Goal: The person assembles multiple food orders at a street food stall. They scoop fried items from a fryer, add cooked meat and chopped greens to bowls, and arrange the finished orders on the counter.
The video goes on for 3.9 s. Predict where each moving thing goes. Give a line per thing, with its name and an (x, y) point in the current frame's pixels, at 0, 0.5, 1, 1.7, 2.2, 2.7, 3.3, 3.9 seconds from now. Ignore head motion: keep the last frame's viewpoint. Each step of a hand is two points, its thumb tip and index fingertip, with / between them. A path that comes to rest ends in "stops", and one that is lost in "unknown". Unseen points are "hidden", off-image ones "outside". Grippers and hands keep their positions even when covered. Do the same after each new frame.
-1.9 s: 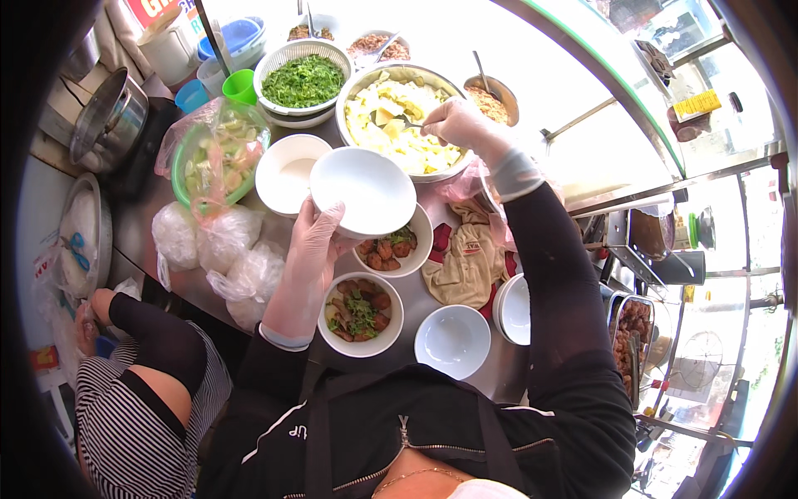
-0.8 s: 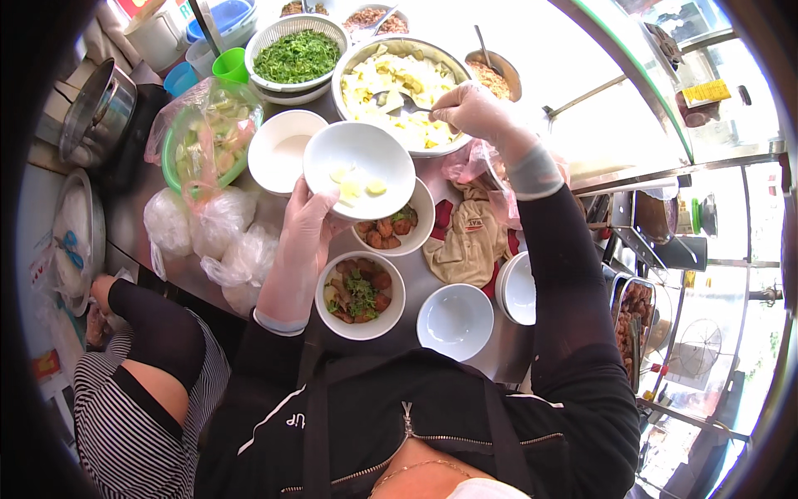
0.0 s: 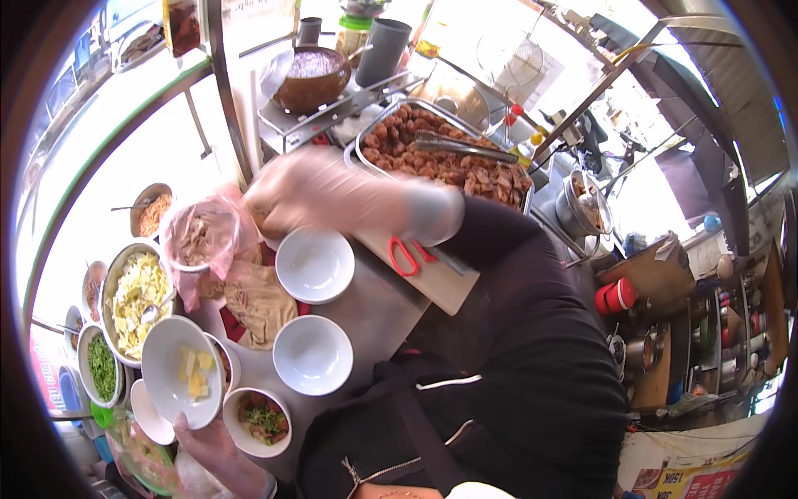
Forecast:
white ceramic bowl: (182, 372) (355, 297) (446, 267) (467, 274) (471, 275) (457, 256) (466, 241) (463, 237)
metal tongs: (464, 147) (446, 147) (490, 177) (440, 197) (493, 197) (504, 184) (521, 184) (524, 165)
spoonful of pale yellow slices: (196, 371) (366, 301) (451, 269) (476, 275) (478, 276) (463, 263) (469, 249) (466, 249)
left hand: (181, 410)/(173, 383) (319, 332)/(316, 300) (433, 285)/(410, 261) (436, 282)/(428, 255) (434, 285)/(425, 258) (433, 270)/(421, 249) (448, 250)/(436, 237) (447, 248)/(435, 234)
right hand: (280, 215)/(267, 206) (478, 154)/(479, 149) (521, 166)/(520, 165) (470, 223)/(459, 229) (524, 232)/(520, 203) (541, 202)/(537, 190) (558, 204)/(551, 183) (557, 184)/(552, 169)

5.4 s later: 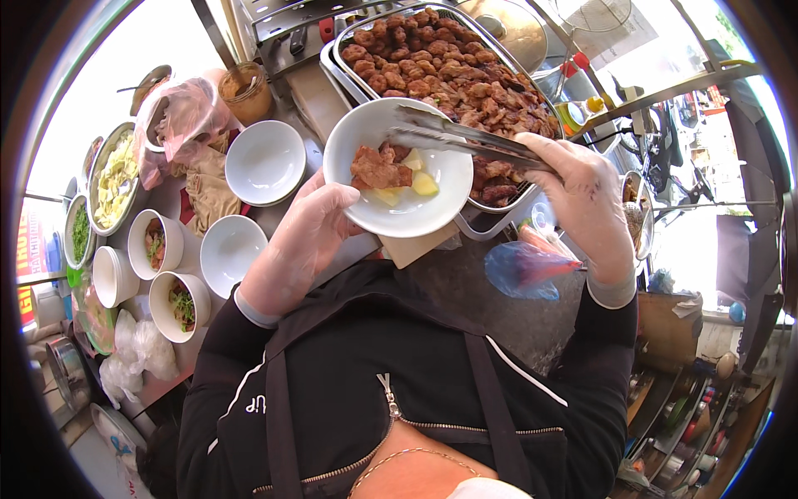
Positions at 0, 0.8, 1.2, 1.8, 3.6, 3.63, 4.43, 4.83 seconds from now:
white ceramic bowl: (398, 167) (384, 173) (387, 174) (387, 168) (335, 167) (337, 166) (338, 166) (351, 165)
metal tongs: (469, 137) (515, 129) (522, 120) (514, 137) (459, 55) (461, 58) (434, 73) (394, 123)
spoonful of pale yellow slices: (409, 181) (401, 180) (406, 181) (394, 167) hidden hidden hidden hidden
dark grilled pork slice: (395, 152) (384, 146) (389, 148) (385, 144) (326, 150) (326, 149) (333, 147) (336, 150)
broad grilled pork slice: (374, 168) (358, 187) (362, 188) (361, 186) (318, 189) (318, 188) (319, 186) (330, 188)
long grilled pork strip: hidden hidden hidden (423, 168) (369, 172) (370, 170) (376, 171) (388, 171)
grilled meatball: hidden hidden hidden hidden (396, 52) (394, 54) (357, 157) (372, 158)
grilled meatball: hidden hidden hidden hidden hidden hidden (382, 77) (323, 153)
left hand: (355, 195)/(367, 151) (339, 205)/(344, 154) (341, 205)/(351, 161) (345, 204)/(349, 151) (308, 198)/(310, 160) (307, 197)/(308, 159) (305, 201)/(308, 160) (316, 202)/(319, 151)
right hand: (536, 175)/(529, 144) (571, 152)/(564, 128) (568, 141)/(561, 125) (577, 167)/(563, 134) (513, 77)/(502, 57) (519, 80)/(506, 60) (486, 83)/(480, 65) (467, 122)/(447, 101)

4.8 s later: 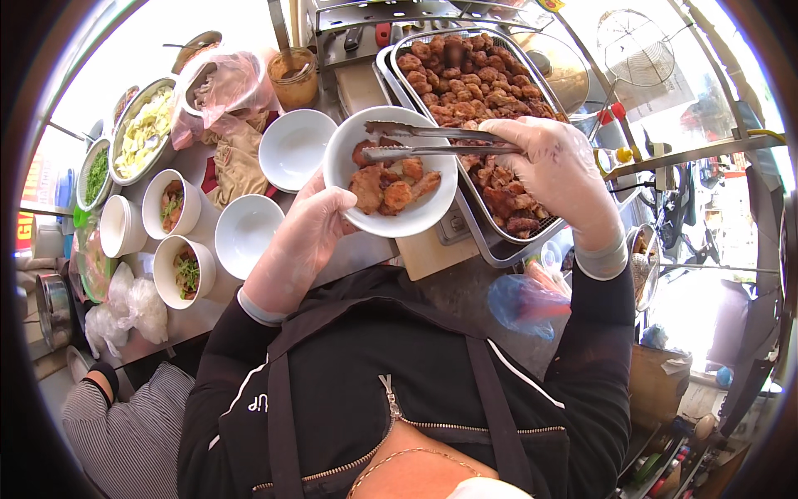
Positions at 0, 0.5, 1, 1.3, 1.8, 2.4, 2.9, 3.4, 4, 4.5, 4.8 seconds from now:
white ceramic bowl: (390, 171) (380, 178) (373, 184) (372, 185) (357, 181) (156, 234) (127, 272) (113, 258) (106, 230) (147, 216) (178, 199)
metal tongs: (439, 140) (434, 178) (482, 88) (484, 82) (499, 90) hidden hidden hidden hidden (508, 106) (508, 106)
dark grilled pork slice: (378, 153) (381, 156) (372, 165) (371, 165) (357, 166) (149, 222) (120, 264) (107, 252) hidden hidden hidden
broad grilled pork slice: (365, 188) (360, 198) (350, 202) (350, 205) (336, 202) (155, 258) (132, 291) (118, 275) (114, 247) (148, 240) (174, 224)
long grilled pork strip: (425, 185) (417, 190) (408, 194) (409, 195) (395, 191) (175, 214) (132, 249) (117, 234) (141, 214) (166, 196) (204, 185)
grilled meatball: (398, 195) (389, 204) (382, 207) (382, 208) (369, 205) (171, 241) (136, 271) (121, 255) (116, 226) (162, 225) (193, 210)
grilled meatball: (411, 168) (401, 169) (393, 178) (393, 178) (378, 174) (162, 214) (125, 254) (111, 241) (132, 219) (154, 198) (190, 182)
grilled meatball: (365, 153) (354, 163) (346, 169) (345, 170) (330, 168) (138, 240) (118, 283) (106, 270) (100, 245) (134, 223) (162, 202)
grilled meatball: hidden hidden hidden (434, 69) (348, 149) (138, 217) (113, 267) (101, 254) (95, 231) (134, 205) (165, 181)
pinch of chopped greens: hidden hidden hidden hidden hidden hidden hidden (108, 155) (107, 230) (149, 217) (181, 199)
left hand: (352, 199)/(360, 151) (342, 208)/(346, 165) (337, 214)/(339, 167) (336, 218)/(339, 168) (318, 218)/(328, 172) (149, 281)/(142, 249) (133, 309)/(123, 291) (118, 291)/(112, 275) (108, 255)/(105, 244) (137, 253)/(138, 223) (160, 238)/(166, 209)
right hand: (507, 153)/(493, 129) (515, 179)/(498, 161) (525, 115)/(526, 94) (530, 109)/(526, 91) (543, 127)/(540, 99) (193, 89)/(187, 87) (106, 160)/(103, 155) (105, 156)/(105, 152) (98, 215)/(96, 215) (210, 84)/(204, 69) (312, 69)/(320, 61)

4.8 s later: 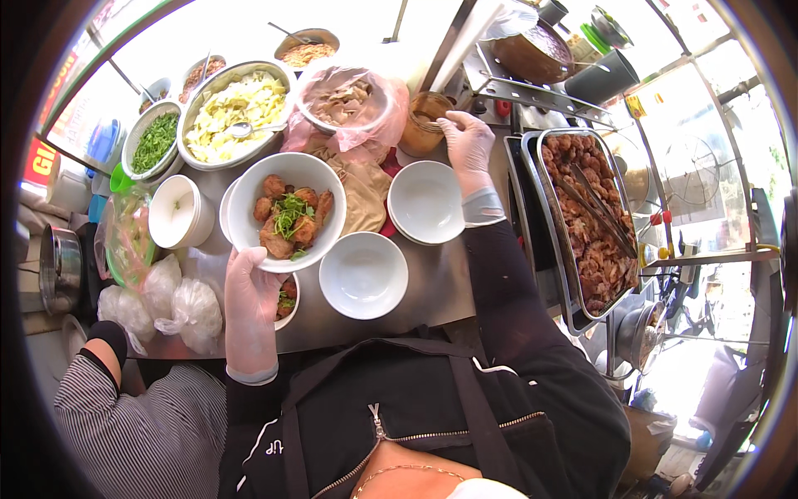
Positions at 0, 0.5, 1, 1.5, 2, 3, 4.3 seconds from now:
white ceramic bowl: (286, 212) (318, 201) (375, 185) (365, 199) (369, 168) (348, 362) (322, 378)
small condiment spoon: (435, 122) (419, 118) (460, 97) (446, 106) (423, 145) hidden (447, 123)
pinch of chopped greens: (291, 213) (321, 205) (372, 208) (367, 209) (372, 180) (344, 376) (326, 383)
left hand: (260, 252)/(261, 216) (292, 239)/(291, 200) (362, 232)/(340, 198) (351, 241)/(339, 206) (358, 201)/(349, 177) (337, 409)/(314, 379) (325, 418)/(305, 386)
right hand: (442, 119)/(450, 113) (430, 115)/(432, 110) (465, 90)/(465, 89) (471, 101)/(472, 100) (469, 134)/(471, 132) outside (289, 311)/(285, 291)

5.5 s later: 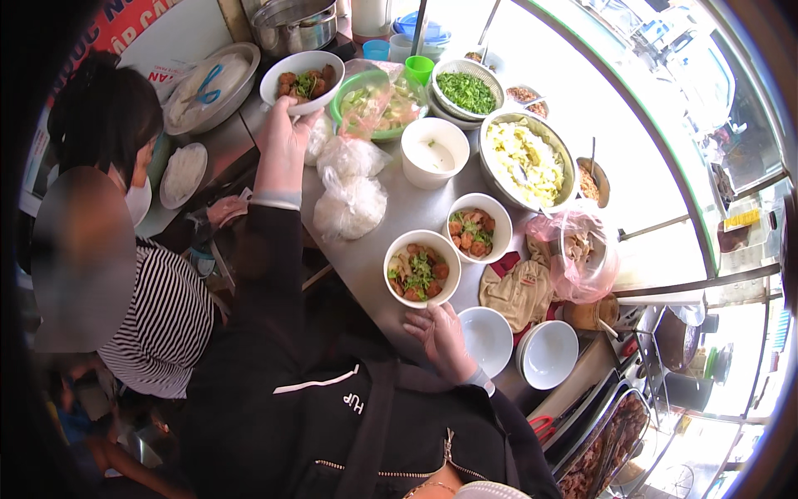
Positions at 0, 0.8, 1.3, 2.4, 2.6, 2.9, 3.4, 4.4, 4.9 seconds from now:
white ceramic bowl: (302, 82) (328, 78) stops
white ceramic bowl: (484, 341) (484, 341) (484, 341) (432, 218) (420, 188) (435, 190) (452, 207) (473, 184) (467, 190)
metal serving spoon: (528, 188) (528, 188) (528, 188) (535, 182) (525, 177) (536, 170) (525, 176) (534, 174) (539, 189)
spoonful of pale yellow slices: hidden hidden hidden hidden hidden hidden hidden (519, 161) (461, 202)
pinch of chopped greens: (303, 84) (331, 81) hidden (342, 74) (342, 74) (342, 74) (342, 74) (342, 74) hidden
left hand: (291, 97)/(292, 89) (317, 85)/(318, 85) (323, 47)/(328, 43) (403, 227)/(417, 199) (392, 196)/(404, 171) (408, 191)/(421, 171) (426, 202)/(439, 189) (457, 175)/(462, 168) (445, 187)/(457, 179)
right hand: (430, 302)/(425, 295) (445, 323)/(436, 315) (512, 364)/(526, 361) (545, 205)/(545, 200) (539, 183)/(539, 190) (545, 179)/(545, 183) (528, 182)/(525, 184) (544, 185)/(542, 182) (544, 212)/(548, 209)

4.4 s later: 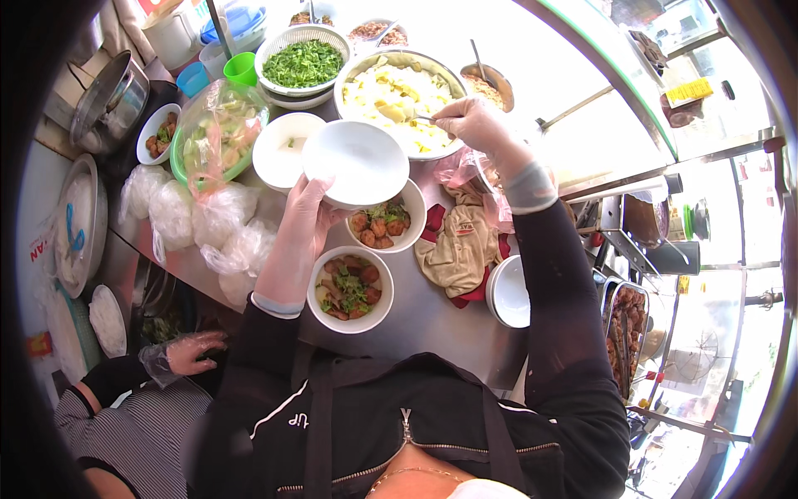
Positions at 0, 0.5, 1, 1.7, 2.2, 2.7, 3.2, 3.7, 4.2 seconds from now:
white ceramic bowl: (355, 163) (354, 172) (387, 240) (536, 372) (560, 373) (574, 370) (574, 370) (574, 362) (568, 368)
metal tongs: (625, 346) (625, 346) (625, 346) (636, 386) (636, 387) (626, 394) (637, 373) (618, 390) (626, 384)
metal serving spoon: (418, 117) (431, 130) (456, 152) hidden hidden hidden hidden hidden hidden
spoonful of pale yellow slices: (394, 111) (351, 193) (385, 260) (539, 385) (563, 387) (574, 386) (575, 390) (576, 384) (569, 391)
left hand: (329, 174)/(333, 157) (324, 192)/(335, 169) (348, 245)/(356, 215) (543, 375)/(540, 349) (569, 377)/(566, 355) (582, 377)/(578, 357) (582, 378)/(580, 356) (581, 371)/(576, 349) (576, 374)/(572, 353)
right hand: (434, 124)/(431, 121) (448, 151)/(450, 144) (629, 330)/(640, 318) (633, 405)/(636, 399) (634, 409)/(637, 400) (622, 420)/(631, 405) (636, 394)/(639, 386) (615, 420)/(623, 403) (625, 407)/(629, 400)

